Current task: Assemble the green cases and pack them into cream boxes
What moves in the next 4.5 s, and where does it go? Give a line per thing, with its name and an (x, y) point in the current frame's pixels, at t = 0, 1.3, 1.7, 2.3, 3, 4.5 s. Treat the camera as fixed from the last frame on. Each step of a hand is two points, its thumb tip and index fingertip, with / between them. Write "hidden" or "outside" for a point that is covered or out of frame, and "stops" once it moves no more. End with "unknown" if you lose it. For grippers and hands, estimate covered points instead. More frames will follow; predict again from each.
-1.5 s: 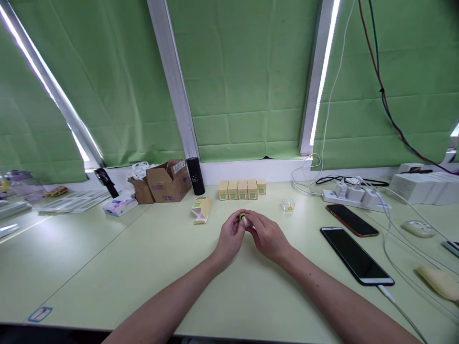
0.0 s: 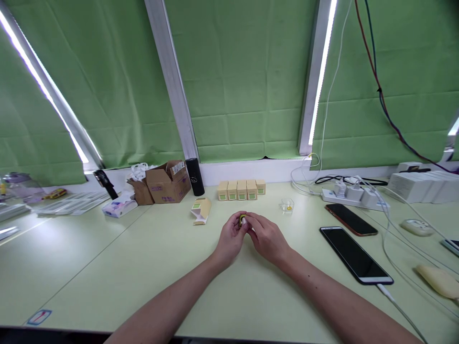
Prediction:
green case cover: (243, 220) (249, 217) (249, 221) (241, 214) (236, 212) (241, 215)
clear plastic case base: (287, 206) (287, 206) (287, 206) (276, 207) (264, 207) (251, 220)
left hand: (250, 222)/(248, 214) (243, 228)/(247, 210) (245, 230)/(252, 213) (243, 219)/(239, 211) (239, 215)/(235, 208) (241, 218)/(242, 213)
right hand: (250, 226)/(242, 218) (254, 214)/(254, 215) (254, 214)/(251, 223) (283, 206)/(281, 199) (266, 206)/(267, 208) (246, 224)/(253, 210)

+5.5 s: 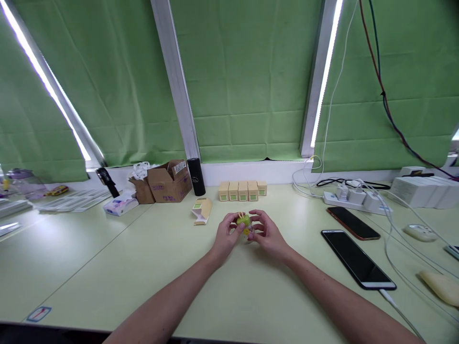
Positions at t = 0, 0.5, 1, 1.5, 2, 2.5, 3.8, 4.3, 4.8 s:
green case cover: (245, 221) (246, 221) (248, 220) (252, 216) (254, 215) (248, 221) (244, 228) stops
clear plastic case base: (248, 229) (247, 228) (248, 226) (253, 222) (256, 220) (248, 227) (244, 235) stops
cream box with green label: (202, 210) (202, 210) (202, 210) (202, 210) (202, 210) (202, 210) (202, 207) (208, 200) (254, 208)
left hand: (246, 223)/(246, 215) (246, 222)/(243, 213) (248, 224)/(245, 215) (244, 221)/(243, 212) (244, 221)/(243, 214) (249, 231)/(246, 213) (208, 205)/(199, 196) (209, 206)/(207, 191) (247, 224)/(251, 213)
right hand: (247, 234)/(250, 215) (248, 231)/(251, 214) (249, 227)/(250, 216) (260, 217)/(255, 210) (261, 217)/(259, 207) (252, 232)/(253, 211) (260, 225)/(259, 211) (259, 221)/(259, 209) (248, 221)/(252, 210)

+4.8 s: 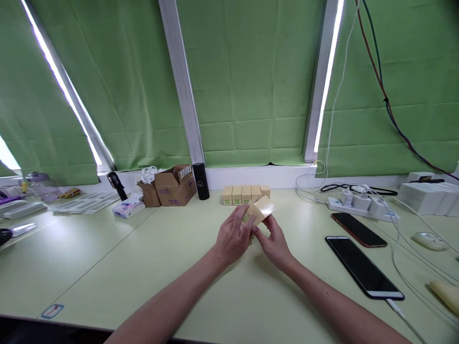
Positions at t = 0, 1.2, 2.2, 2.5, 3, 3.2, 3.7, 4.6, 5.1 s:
cream box with green label: (257, 212) (238, 218) (244, 218) (245, 218) (248, 217) (247, 217) (246, 218) (249, 218) (251, 217)
left hand: (251, 228)/(255, 217) (242, 230)/(233, 210) (239, 219)/(234, 209) (239, 219)/(236, 210) (247, 230)/(245, 215) (245, 226)/(243, 214) (245, 226)/(244, 216) (249, 230)/(246, 216) (254, 242)/(246, 210)
right hand: (252, 225)/(255, 214) (266, 228)/(263, 211) (263, 231)/(250, 219) (262, 228)/(251, 217) (260, 226)/(253, 213) (258, 228)/(252, 214) (256, 229)/(254, 215) (258, 225)/(255, 214) (258, 224)/(257, 212)

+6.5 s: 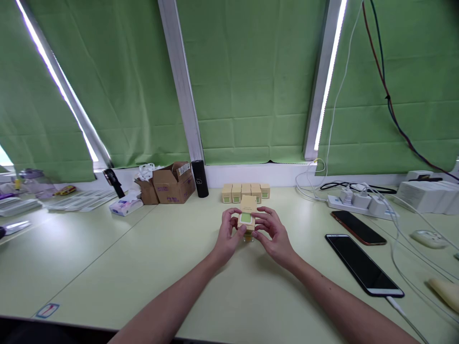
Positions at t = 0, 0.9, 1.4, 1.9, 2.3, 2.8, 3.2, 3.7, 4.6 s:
green case cover: hidden (249, 232) (249, 232) (249, 232) (247, 229) (253, 228) (260, 225) (260, 225) (265, 216)
clear plastic case base: (249, 238) (249, 238) (249, 238) (249, 238) (247, 237) (253, 235) (260, 232) (260, 232) (264, 222)
cream box with green label: (247, 216) (248, 214) (248, 212) (246, 209) (236, 212) (236, 219) (244, 228) (245, 229) (249, 232)
left hand: (246, 226)/(240, 214) (248, 226)/(241, 215) (248, 226)/(243, 214) (245, 223)/(239, 208) (237, 216)/(225, 206) (235, 225)/(228, 212) (242, 233)/(235, 216) (238, 216)/(239, 216) (240, 229)/(241, 216)
right hand: (253, 231)/(252, 216) (255, 226)/(253, 217) (255, 226)/(253, 213) (252, 234)/(252, 209) (252, 239)/(242, 226) (259, 235)/(253, 223) (268, 232)/(260, 223) (266, 231)/(261, 222) (267, 222)/(265, 214)

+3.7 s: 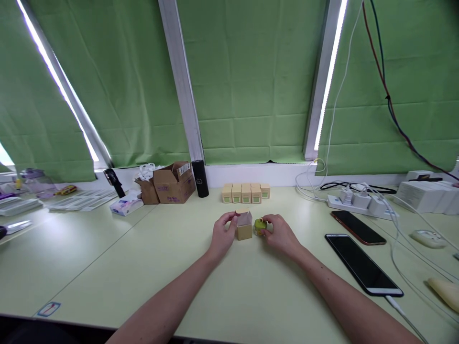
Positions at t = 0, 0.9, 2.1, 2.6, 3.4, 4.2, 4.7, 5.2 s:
green case cover: (260, 225) (265, 216) (258, 218) (255, 227) (252, 232) stops
clear plastic case base: (260, 231) (264, 221) (255, 225) (253, 231) hidden hidden hidden hidden
cream box with green label: (245, 228) (249, 232) (255, 240) stops
left hand: (238, 216)/(239, 215) (240, 228)/(241, 215) (247, 233)/(248, 218) (247, 232)/(248, 219) (247, 232)/(248, 218) (246, 226)/(248, 219) (250, 226)/(248, 221) (253, 226)/(246, 222)
right hand: (265, 230)/(261, 222) (267, 221)/(265, 214) (263, 225)/(258, 215) (260, 235)/(256, 227) (259, 229)/(255, 231) (265, 220)/(257, 221) (267, 220)/(263, 213) (263, 222)/(262, 214)

